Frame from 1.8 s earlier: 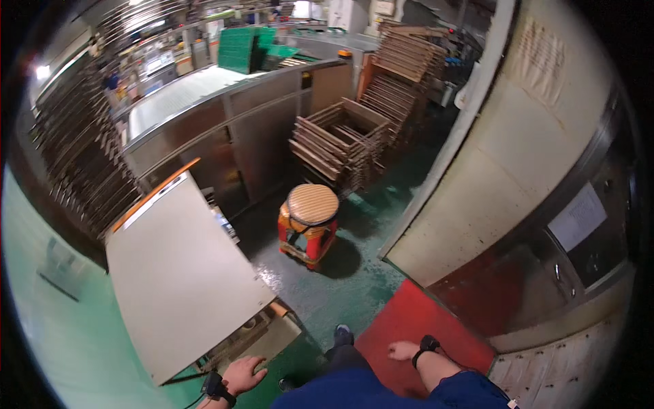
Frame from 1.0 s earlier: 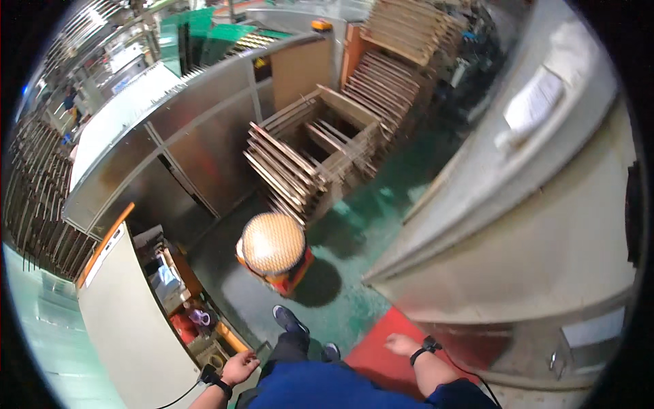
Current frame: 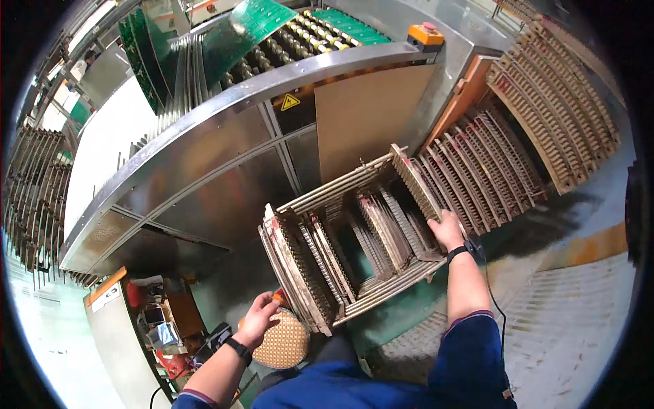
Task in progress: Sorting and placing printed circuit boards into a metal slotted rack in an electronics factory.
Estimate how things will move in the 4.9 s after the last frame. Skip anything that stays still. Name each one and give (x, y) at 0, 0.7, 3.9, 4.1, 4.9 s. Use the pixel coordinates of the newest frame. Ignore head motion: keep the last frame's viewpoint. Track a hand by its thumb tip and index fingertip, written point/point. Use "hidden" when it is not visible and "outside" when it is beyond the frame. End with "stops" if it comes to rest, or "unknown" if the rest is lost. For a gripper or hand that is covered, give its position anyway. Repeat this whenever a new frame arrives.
metal slotted rack: (356, 235) (358, 232) (126, 370) stops
left hand: (277, 303)/(274, 295) (288, 292)/(285, 296) unknown
right hand: (429, 223)/(440, 213) (453, 216)/(456, 209) unknown

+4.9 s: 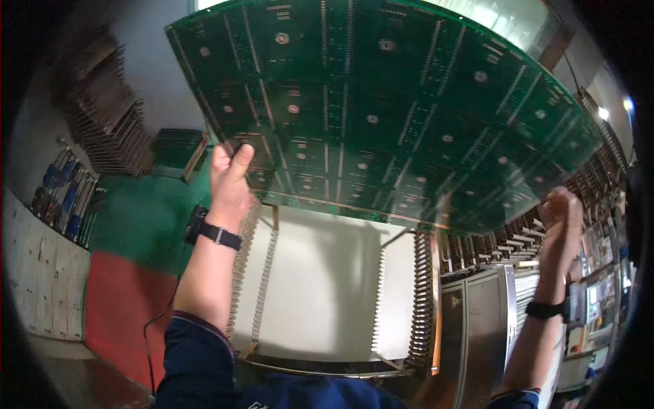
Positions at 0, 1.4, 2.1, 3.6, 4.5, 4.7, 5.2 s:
bunch of green circuit boards: (373, 118) (375, 134) (371, 140) (366, 149) (350, 162) (379, 173) (364, 173)
left hand: (250, 145)/(245, 128) (231, 144)/(231, 130) (229, 139)/(229, 126) (236, 155)/(234, 154) (237, 163)/(234, 162) (227, 162)/(225, 154) (234, 166)/(226, 163)
right hand: (563, 205)/(556, 198) (453, 220)/(459, 211) (452, 222)/(471, 201) (443, 221)/(446, 219) (457, 231)/(463, 225) (448, 226)/(454, 222) (452, 229)/(457, 223)

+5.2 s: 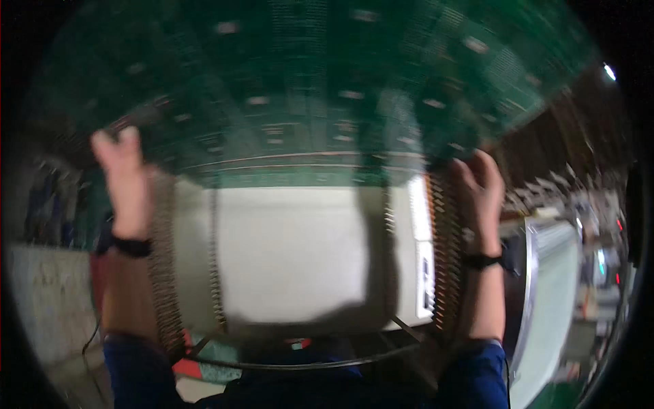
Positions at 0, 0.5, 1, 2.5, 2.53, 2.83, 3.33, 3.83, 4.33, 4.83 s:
metal slotted rack: (302, 264) (302, 264) (302, 264) (290, 273) (273, 273) (255, 254) (250, 252) (269, 246) (265, 245) (271, 226)
bunch of green circuit boards: (305, 87) (306, 90) (324, 127) (286, 235) (275, 237) (275, 232) (278, 229) (291, 223) (284, 206) (289, 132)
left hand: (126, 129)/(124, 128) (116, 136)/(105, 129) (107, 138)/(103, 117) (77, 197)/(68, 173) (78, 196)/(69, 173) (83, 194)/(79, 179) (97, 198)/(77, 185) (84, 204)/(66, 177) (78, 218)/(60, 183) (133, 219)/(109, 191)
right hand: (460, 163)/(467, 155) (470, 163)/(469, 163) (484, 160)/(483, 149) (589, 156)/(583, 110) (578, 148)/(577, 88) (527, 178)/(514, 149) (521, 172)/(515, 157) (506, 157)/(492, 139) (495, 139)/(471, 130) (543, 289)/(552, 282)

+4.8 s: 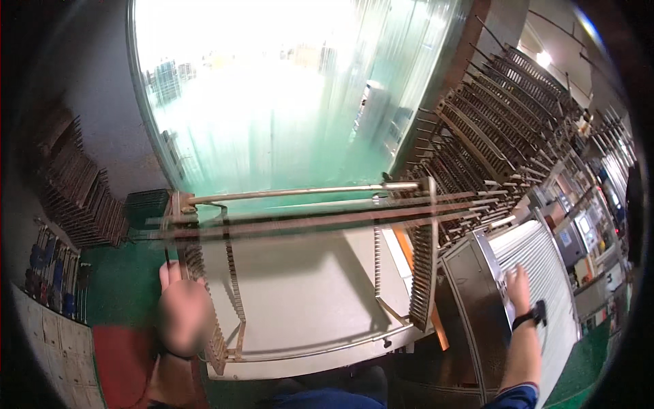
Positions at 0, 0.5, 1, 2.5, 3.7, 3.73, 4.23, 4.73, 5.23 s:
metal slotted rack: (305, 274) (309, 284) (306, 294) stops
purple water bottle: hidden hidden hidden (298, 384) outside outside outside outside outside
left hand: (197, 281)/(178, 258) (199, 273)/(192, 260) (173, 271)/(174, 264) (286, 396)/(280, 396) outside outside outside outside outside
right hand: (509, 271)/(516, 264) (502, 297)/(511, 290) (505, 290)/(508, 275) (505, 268)/(515, 251) (492, 285)/(502, 267) (491, 286)/(501, 268) (488, 289)/(497, 274) (491, 291)/(500, 277) outside

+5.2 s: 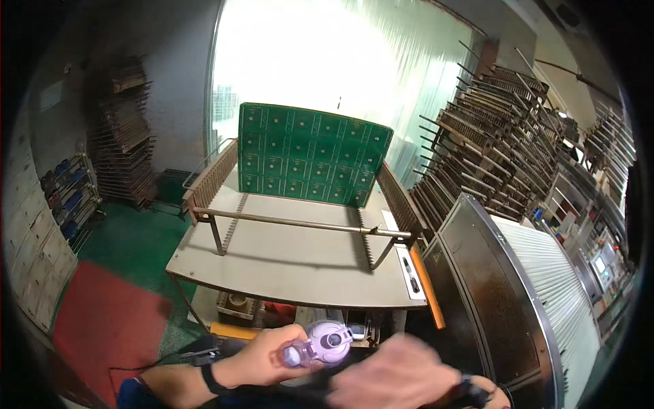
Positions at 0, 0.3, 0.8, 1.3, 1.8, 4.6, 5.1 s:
purple water bottle: (327, 344) (300, 358) (281, 349) (275, 328) hidden (277, 321) (277, 321)
left hand: (319, 372)/(307, 354) (299, 377)/(285, 368) (270, 366)/(263, 354) (267, 338)/(263, 333) (261, 335)/(260, 330) (293, 139)/(284, 115) (216, 79)/(227, 80)
right hand: (368, 388)/(348, 373) (326, 365)/(311, 340) (394, 305)/(385, 294) (514, 262)/(513, 233) (514, 257)/(515, 229) unknown

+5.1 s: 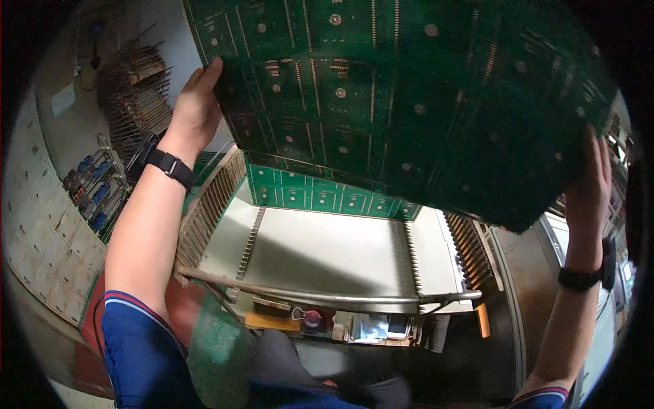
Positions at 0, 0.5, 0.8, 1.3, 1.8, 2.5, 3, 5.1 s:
green circuit board panel: (399, 102) (352, 95) (350, 93) (351, 96) (354, 111) (336, 160) stops
left hand: (219, 61)/(234, 60) (221, 77)/(225, 81) (217, 80)/(194, 90) (216, 80)/(209, 84) (233, 79)/(210, 76) (235, 91)/(223, 85) (375, 284)/(374, 269) unknown
right hand: (571, 154)/(581, 122) (488, 81)/(476, 80) (473, 80)/(461, 78) (476, 80)/(465, 77) (474, 102)/(464, 100) (488, 112)/(484, 107) (422, 309)/(424, 284) unknown

